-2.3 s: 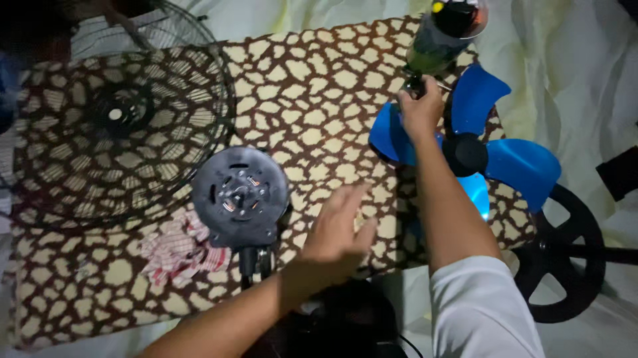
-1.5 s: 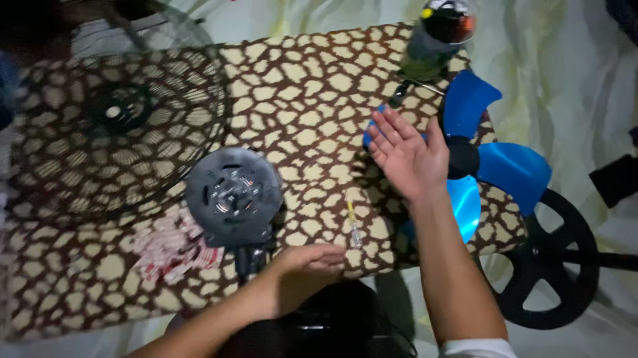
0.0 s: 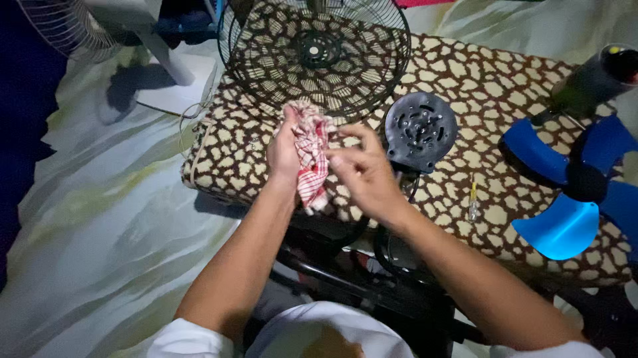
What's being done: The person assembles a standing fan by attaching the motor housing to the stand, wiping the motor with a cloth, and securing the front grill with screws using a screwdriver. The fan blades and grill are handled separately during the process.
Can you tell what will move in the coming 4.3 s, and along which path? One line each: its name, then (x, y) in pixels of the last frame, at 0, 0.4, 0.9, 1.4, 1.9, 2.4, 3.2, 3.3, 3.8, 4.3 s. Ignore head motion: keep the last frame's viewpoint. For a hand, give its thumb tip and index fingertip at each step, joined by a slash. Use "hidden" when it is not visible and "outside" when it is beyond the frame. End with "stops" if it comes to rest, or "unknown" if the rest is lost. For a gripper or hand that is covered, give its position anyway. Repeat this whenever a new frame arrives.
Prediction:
red and white checked cloth: (310, 154) (318, 145) (309, 133) (324, 139) (308, 144) (345, 147) (374, 208) (398, 209) (518, 241) (603, 238)
left hand: (291, 115)/(321, 122) (314, 125)/(328, 125) (308, 122)/(317, 132) (329, 133)/(319, 129) (292, 118)/(316, 126) (321, 130)/(348, 138) (361, 193)/(362, 153) (373, 228)/(396, 167) (477, 229)/(492, 214) (504, 230)/(499, 222)
right hand: (334, 163)/(328, 158) (323, 156)/(335, 115) (325, 150)/(310, 133) (389, 136)/(346, 125) (403, 135)/(367, 111) (356, 138)/(343, 156) (372, 174)/(351, 167) (390, 183)/(370, 175) (482, 231)/(472, 229) (551, 239)/(593, 243)

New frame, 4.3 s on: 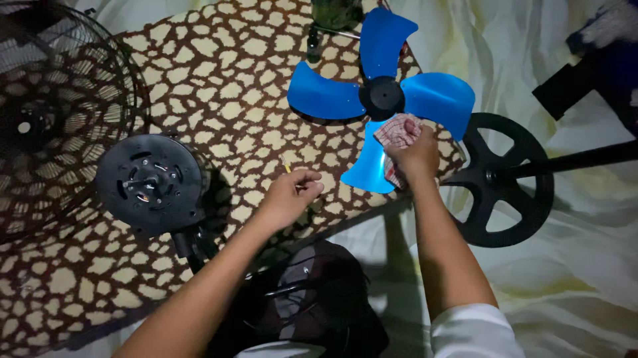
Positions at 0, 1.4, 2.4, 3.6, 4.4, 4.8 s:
red and white checked cloth: (399, 141) (281, 116) stops
wire fan grill with open center ring: (22, 119) (34, 119) (35, 112) outside (110, 86) (146, 119)
wire fan grill with solid center cap: (27, 127) (25, 126) outside outside (5, 127) (5, 127)
left hand: (321, 188)/(319, 178) (19, 223)/(12, 240) outside (20, 199)/(10, 203) outside outside
right hand: (388, 150)/(420, 132) (186, 78)/(196, 78) (157, 100)/(162, 106) outside (274, 154)/(267, 145) (311, 130)/(296, 123)

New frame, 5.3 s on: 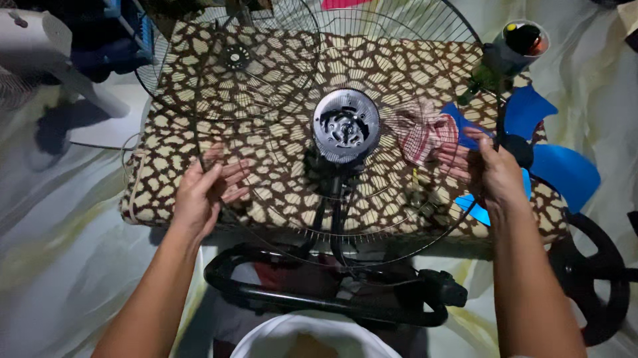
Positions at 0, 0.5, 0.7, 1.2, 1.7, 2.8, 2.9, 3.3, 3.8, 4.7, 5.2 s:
wire fan grill with open center ring: (346, 121) (344, 131) (344, 130) (343, 138) (342, 134) (344, 129) (347, 129) (347, 121) (344, 116) (343, 128) (343, 128)
left hand: (216, 165)/(222, 147) (227, 175)/(232, 161) (228, 175)/(233, 161) (226, 181)/(224, 163) (331, 177)/(311, 129) (326, 166)/(312, 126) (324, 165)/(309, 125) (284, 174)/(273, 149) (200, 181)/(192, 174) (285, 150)/(288, 149) (397, 198)/(400, 200)
right hand: (485, 135)/(465, 132) (470, 136)/(451, 134) (471, 136)/(450, 133) (483, 136)/(455, 136) (475, 127)/(451, 125) (346, 162)/(374, 111) (347, 164)/(378, 110) (350, 163)/(377, 114) (339, 160)/(351, 127) (450, 149)/(457, 144) (417, 202)/(423, 198)

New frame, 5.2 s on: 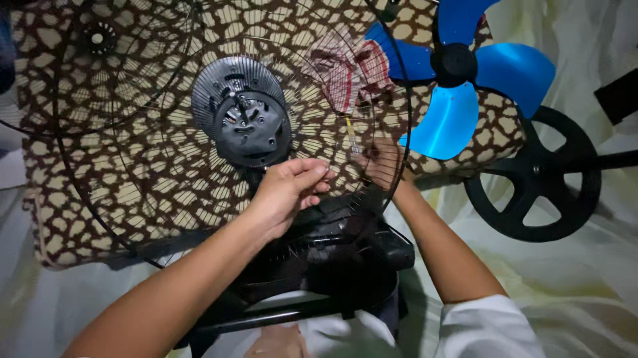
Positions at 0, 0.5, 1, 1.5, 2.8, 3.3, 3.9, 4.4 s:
yellow screwdriver with clear handle: (352, 136) (377, 156) (400, 181) (319, 179) (326, 168) (339, 114) (295, 76) (293, 75)
small silver screw: hidden hidden (302, 165) (285, 165) (281, 163) (270, 121) (257, 74) (259, 71)
left hand: (320, 168)/(328, 168) (333, 171)/(339, 170) (291, 166)/(302, 163) (270, 168)/(280, 163) (281, 177)/(281, 152) (261, 183)/(201, 106) (256, 167)/(191, 99) (176, 97)/(113, 43)
right hand: (367, 150)/(373, 143) (389, 168)/(392, 165) (452, 180)/(444, 170) (373, 166)/(365, 153) (357, 160)/(356, 149) (369, 106)/(368, 98) (322, 65)/(328, 61) (321, 67)/(322, 65)

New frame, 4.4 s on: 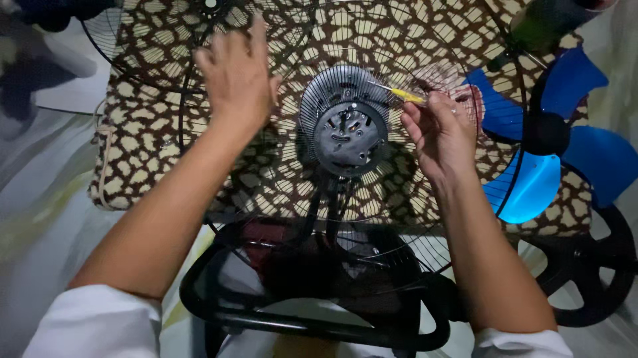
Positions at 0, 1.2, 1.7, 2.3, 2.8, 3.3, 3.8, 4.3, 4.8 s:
wire fan grill with open center ring: (344, 104) (337, 115) (336, 117) (336, 116) (335, 116) (327, 113) (332, 115) stops
yellow screwdriver with clear handle: (414, 98) (401, 84) (391, 82) (385, 81) (362, 81) (356, 81) (351, 79) (348, 80) hidden
small silver screw: (370, 82) (352, 86) (344, 86) (343, 85) (337, 85) stops
left hand: (283, 81)/(252, 15) (207, 22)/(196, 9) (215, 17)/(203, 19) (214, 14)/(203, 20) (216, 15)/(206, 24) (239, 35)/(215, 22) (339, 175)/(302, 93) stops
right hand: (435, 98)/(433, 96) (414, 80)/(419, 74) (400, 77)/(404, 70) (392, 79)/(398, 69) (361, 83)/(363, 69) (352, 84)/(355, 71) (352, 77)/(354, 61) (350, 75)/(368, 69) (348, 68)/(379, 63)

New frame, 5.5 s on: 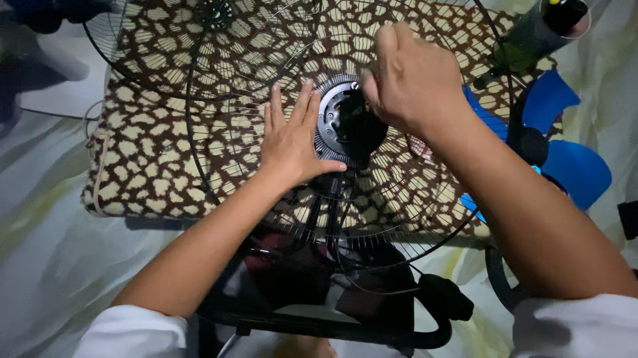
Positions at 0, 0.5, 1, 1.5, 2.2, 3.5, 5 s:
wire fan grill with open center ring: (349, 118) (351, 118) (350, 117) (350, 118) (351, 116) (349, 116) (357, 103)
left hand: (341, 173)/(314, 90) (342, 173)/(316, 91) (341, 171)/(316, 89) (338, 169)/(318, 86) (336, 169)/(318, 85) (338, 168)/(315, 85) (146, 129)/(130, 110)
right hand: (362, 69)/(389, 56) (364, 66)/(389, 61) (368, 64)/(393, 55) (360, 62)/(386, 56) (362, 64)/(388, 58) (360, 62)/(386, 57) (376, 133)/(382, 129)

